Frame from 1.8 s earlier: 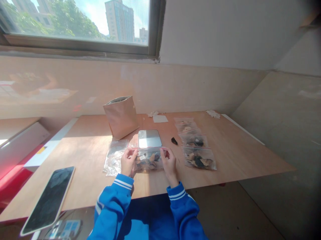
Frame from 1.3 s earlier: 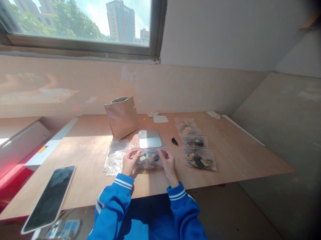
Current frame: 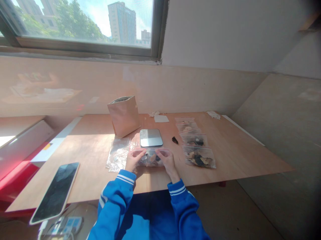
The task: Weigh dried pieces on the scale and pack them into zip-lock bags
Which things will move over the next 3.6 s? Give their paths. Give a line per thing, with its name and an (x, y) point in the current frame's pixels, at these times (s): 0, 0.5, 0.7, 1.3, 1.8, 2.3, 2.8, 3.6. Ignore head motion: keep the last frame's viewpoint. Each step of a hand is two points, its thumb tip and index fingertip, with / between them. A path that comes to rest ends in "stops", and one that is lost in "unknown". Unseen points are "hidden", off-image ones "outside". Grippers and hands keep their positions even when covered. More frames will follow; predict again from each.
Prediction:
filled zip-lock bag of dried pieces: (150, 159) (150, 160) (150, 160) (150, 158) (151, 158) (152, 154) (174, 126) (174, 129)
brown paper pouch with red label: (124, 117) (124, 117) (124, 117) (124, 117) (124, 117) (124, 117) (124, 117) (130, 125)
left hand: (146, 151)/(146, 151) (149, 153)/(148, 152) (149, 153)/(148, 154) (150, 153)/(149, 153) (145, 147)/(147, 153) (136, 142)/(146, 145) (124, 131)/(110, 127) (122, 135)/(121, 131)
right hand: (156, 150)/(156, 151) (154, 153)/(153, 154) (155, 153)/(155, 155) (151, 152)/(153, 154) (161, 146)/(156, 153) (166, 141)/(157, 149) (179, 118)/(181, 121) (162, 132)/(157, 130)

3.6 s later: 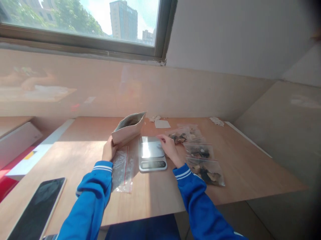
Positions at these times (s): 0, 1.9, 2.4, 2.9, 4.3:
brown paper pouch with red label: (128, 131) (136, 145) (137, 148) (136, 145) (131, 131)

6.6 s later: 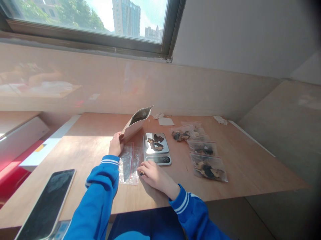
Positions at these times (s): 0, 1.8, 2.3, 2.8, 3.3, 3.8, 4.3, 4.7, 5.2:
brown paper pouch with red label: (135, 125) (140, 137) (141, 137) (137, 133) (134, 133) (137, 132) stops
small handful of dried peel pieces: hidden hidden hidden hidden (147, 133) (161, 132) (170, 151) (170, 149) (180, 144)

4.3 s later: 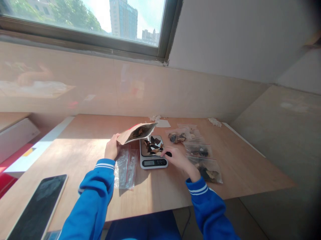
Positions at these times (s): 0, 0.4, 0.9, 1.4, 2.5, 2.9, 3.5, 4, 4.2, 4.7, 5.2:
small handful of dried peel pieces: (167, 153) (167, 151) (177, 147) (161, 139) (159, 139) hidden hidden hidden hidden hidden hidden
small dark dried piece: hidden hidden (168, 156) (168, 156) (168, 156) (168, 156) (168, 156) (168, 156) (168, 156) (170, 155) (162, 143)
right hand: (166, 154)/(161, 157) (166, 152)/(163, 153) (172, 146)/(173, 144) (159, 138)/(159, 136) (161, 135)/(158, 133) (155, 143)/(156, 141) (155, 138)/(154, 138) (157, 145)/(154, 143) (167, 149)/(165, 147) (168, 156)/(167, 154) (162, 144)/(160, 142)

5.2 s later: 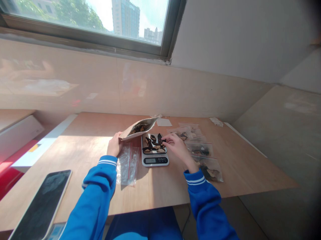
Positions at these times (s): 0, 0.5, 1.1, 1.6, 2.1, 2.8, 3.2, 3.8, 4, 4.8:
brown paper pouch with red label: (137, 129) (136, 129) (136, 129) (132, 121) (131, 118) stops
clear zip-lock bag with red seal: (128, 166) (128, 166) (128, 166) (128, 166) (128, 162) (128, 161) (138, 151) (131, 151) (129, 146) (128, 145)
left hand: (124, 139)/(125, 134) (124, 139)/(124, 134) (124, 139)/(125, 134) (123, 139)/(122, 135) (116, 139)/(115, 131) (126, 161)/(121, 172) (134, 158)/(132, 167) (128, 142)/(127, 152) (132, 142)/(131, 152) (134, 146)/(135, 156)
right hand: (164, 142)/(162, 140) (145, 142)/(143, 140) (157, 131)/(152, 131) (131, 176)/(126, 172) (130, 178)/(127, 169) (131, 175)/(129, 172) (142, 161)/(144, 164) (158, 148)/(158, 142) (156, 149)/(156, 144) (161, 140)/(161, 144)

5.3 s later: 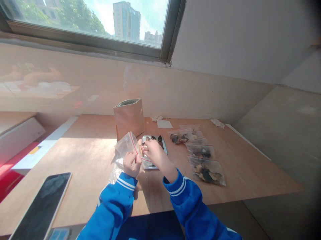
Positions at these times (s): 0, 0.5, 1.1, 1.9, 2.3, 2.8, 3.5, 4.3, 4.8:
clear zip-lock bag with red seal: (126, 148) (130, 148) (134, 150) (135, 151) (133, 152) (134, 150) stops
bunch of dried peel pieces: (153, 140) (153, 140) (151, 141) (151, 138) (135, 149) (135, 153) stops
left hand: (138, 154)/(138, 164) (142, 157)/(141, 165) (131, 151)/(133, 163) stops
right hand: (143, 147)/(146, 152) (136, 138)/(140, 148) (142, 149)/(142, 141) (150, 130)/(146, 131) (130, 137)/(130, 147) (151, 147)/(153, 136) (153, 138)/(154, 143) (137, 134)/(138, 140) (157, 150)/(158, 144)

